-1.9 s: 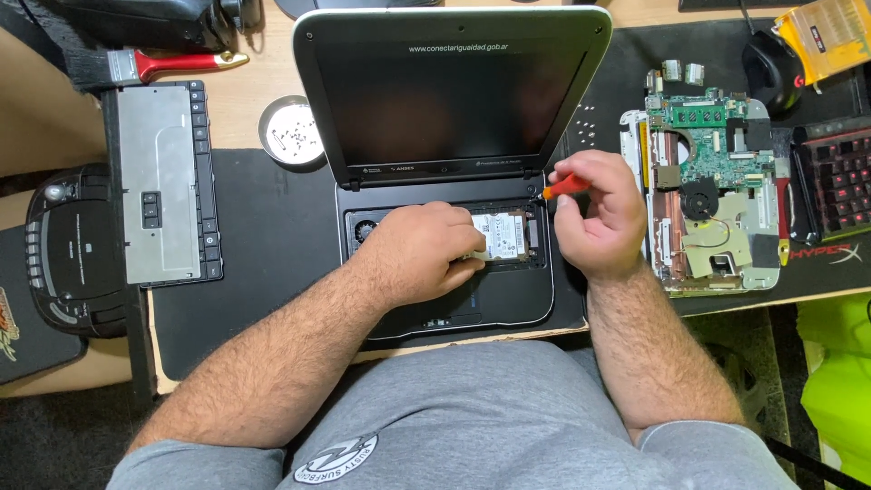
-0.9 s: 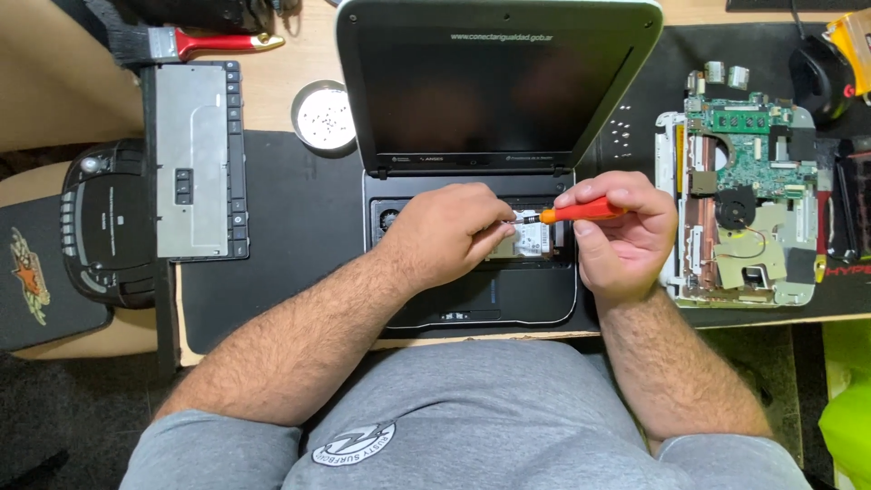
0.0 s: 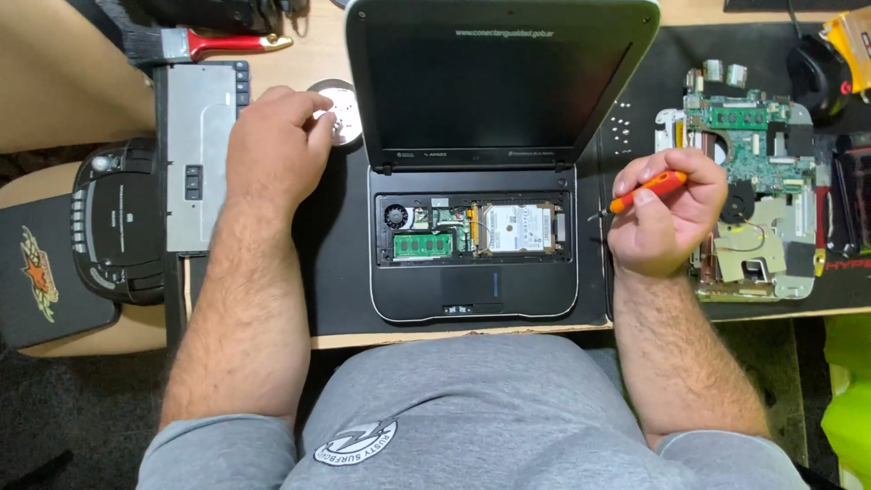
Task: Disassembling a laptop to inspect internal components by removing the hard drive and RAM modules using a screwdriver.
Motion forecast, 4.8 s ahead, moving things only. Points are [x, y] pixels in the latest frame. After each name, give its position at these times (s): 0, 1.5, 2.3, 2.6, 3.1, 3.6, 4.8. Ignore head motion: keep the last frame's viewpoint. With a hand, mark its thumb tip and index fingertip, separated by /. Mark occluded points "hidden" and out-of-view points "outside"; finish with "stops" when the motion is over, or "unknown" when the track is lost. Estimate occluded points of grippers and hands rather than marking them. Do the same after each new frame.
orange-red screwdriver: [640, 196] [633, 171] [490, 254] [489, 253] [487, 253] [481, 253] hidden
left hand: [327, 117]/[329, 112] [426, 194]/[430, 197] [445, 246]/[441, 238] [445, 245]/[443, 236] [446, 245]/[445, 235] [447, 244]/[445, 235] [499, 267]/[487, 248]
right hand: [639, 196]/[668, 165] [627, 174]/[636, 138] [487, 264]/[489, 244] [489, 264]/[489, 242] [488, 266]/[489, 247] [483, 264]/[480, 249] [479, 269]/[475, 245]

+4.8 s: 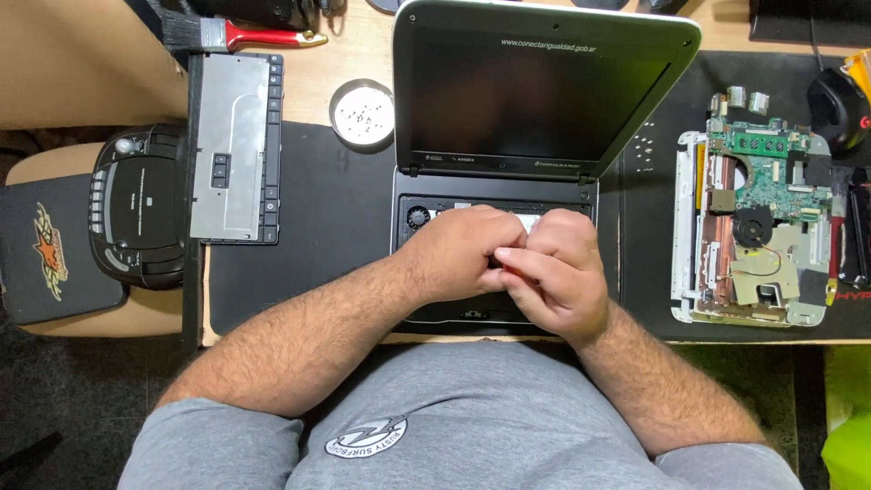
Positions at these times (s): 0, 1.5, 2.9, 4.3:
right hand: [501, 276]/[500, 253] [510, 272]/[505, 269] [498, 282]/[503, 261] [517, 269]/[506, 258]

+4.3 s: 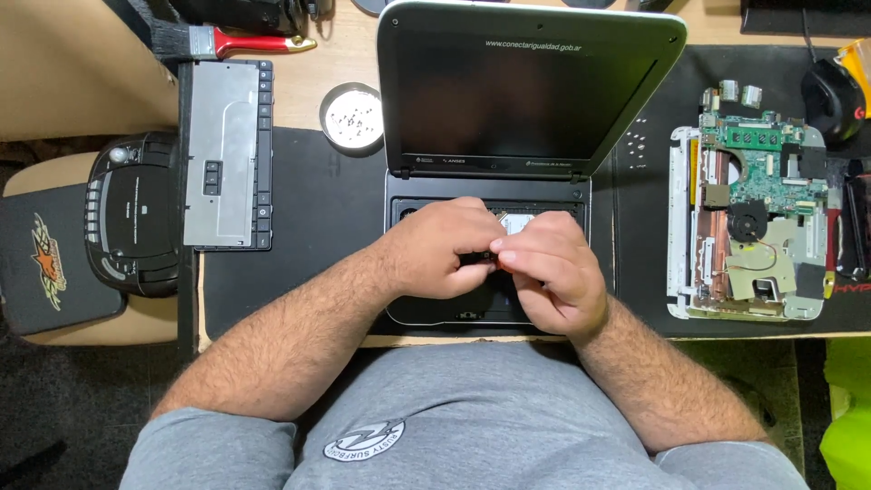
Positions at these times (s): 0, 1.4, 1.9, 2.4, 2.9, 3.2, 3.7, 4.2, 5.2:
orange-red screwdriver: [498, 259] [525, 257] [524, 254] [654, 216] [627, 218] [615, 223] [596, 217] [596, 224] [597, 237]
left hand: [503, 268]/[495, 265] [488, 259]/[489, 250] [328, 122]/[338, 118] [349, 126]/[347, 130] [366, 130]/[371, 125] [374, 130]/[380, 129] [384, 140]/[381, 132] [401, 156]/[372, 164] [473, 238]/[453, 232]
right hand: [510, 270]/[498, 259] [534, 268]/[542, 255] [532, 268]/[544, 257] [669, 219]/[696, 231] [630, 234]/[617, 233] [603, 232]/[611, 231] [555, 244]/[577, 249] [576, 235]/[579, 248] [611, 248]/[619, 208]

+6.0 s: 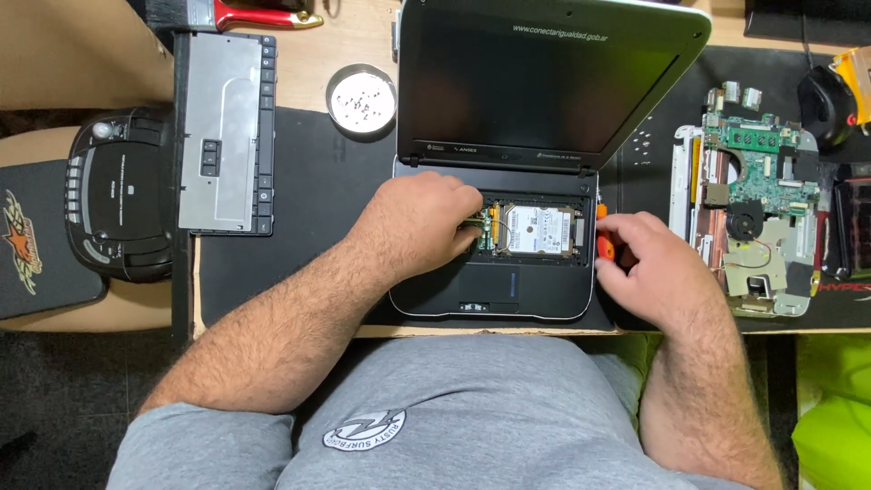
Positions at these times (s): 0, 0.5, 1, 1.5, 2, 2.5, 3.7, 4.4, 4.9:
orange-red screwdriver: [603, 226] [633, 220] [504, 267] [499, 262] [498, 258] [607, 217] [607, 227] [628, 213] [656, 222]
hard drive in metal caddy: [536, 229] [536, 229] [536, 229] [536, 229] [536, 229] [538, 230] [540, 231] [548, 233] [567, 238]
left hand: [474, 232]/[453, 221] [470, 231]/[450, 224] [469, 233]/[468, 213] [476, 237]/[470, 219] [480, 237]/[473, 218] [482, 239]/[474, 219] [481, 241]/[478, 213] [481, 239]/[476, 212] [498, 221]/[513, 173]
right hand: [602, 263]/[599, 224] [608, 249]/[628, 227] [492, 264]/[492, 254] [490, 267]/[491, 254] [488, 266]/[487, 252] [554, 238]/[579, 220] [588, 238]/[588, 230] [579, 227]/[627, 207] [598, 234]/[657, 223]

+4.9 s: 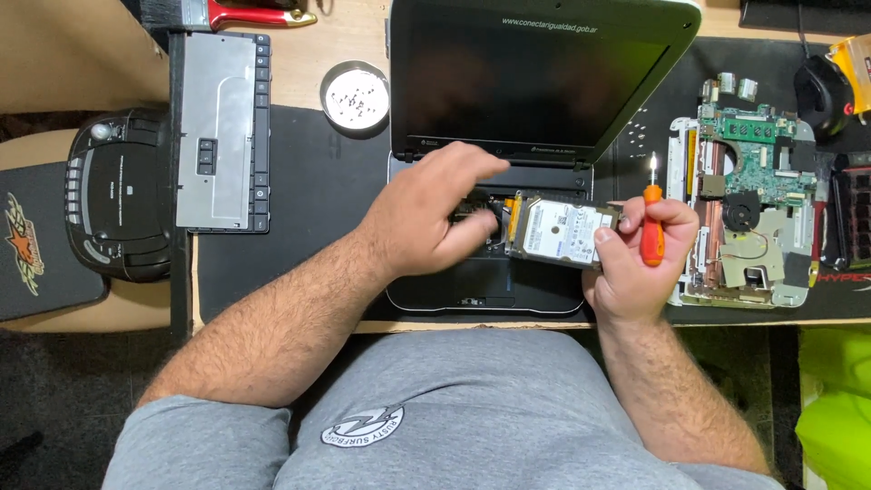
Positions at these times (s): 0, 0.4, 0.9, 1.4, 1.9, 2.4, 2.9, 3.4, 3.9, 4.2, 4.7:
orange-red screwdriver: [652, 214] [619, 222] [612, 221] [589, 225] [584, 227] [582, 227] [581, 227] [582, 229] [591, 231] [614, 223] [605, 199]
hard drive in metal caddy: [562, 231] [535, 249] [476, 244] [208, 85] [220, 78] [217, 76] stops
left hand: [492, 215]/[507, 167] [511, 280]/[532, 215] [460, 284]/[472, 200] [239, 106]/[176, 86] [255, 95]/[187, 82] [253, 91]/[190, 90] [261, 96]/[190, 91] [250, 89]/[179, 81] [259, 83]/[194, 56] [406, 153]/[410, 144] [374, 109]/[356, 89]
right hand: [594, 227]/[652, 215] [569, 245]/[623, 229] [595, 256]/[609, 233] [567, 253]/[586, 242] [565, 256]/[580, 245] [565, 258]/[579, 244] [562, 259]/[576, 245] [563, 258]/[577, 245] [560, 276]/[587, 236] [595, 249]/[592, 218] [567, 189]/[565, 202]

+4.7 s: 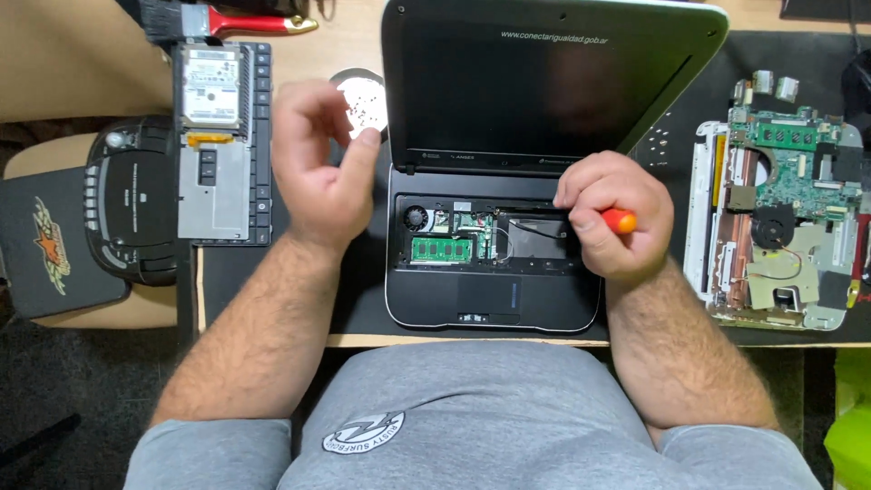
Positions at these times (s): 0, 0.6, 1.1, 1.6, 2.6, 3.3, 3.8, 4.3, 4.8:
orange-red screwdriver: [615, 220] [619, 230] [632, 233] [768, 178] [714, 161] [738, 183] [724, 169] [711, 169] [704, 168]
left hand: [367, 128]/[347, 109] [381, 113]/[401, 119] [373, 127]/[391, 127] [376, 115]/[388, 117] [375, 115]/[389, 114] [364, 111]/[379, 120] [370, 118]/[383, 116] [375, 119]/[394, 118] [382, 114]/[402, 112]
right hand: [574, 209]/[573, 221] [585, 227]/[567, 220] [617, 244]/[586, 223] [851, 188]/[778, 159] [796, 150]/[723, 132] [836, 192]/[744, 159] [814, 163]/[733, 143] [784, 154]/[728, 144] [771, 152]/[721, 147]

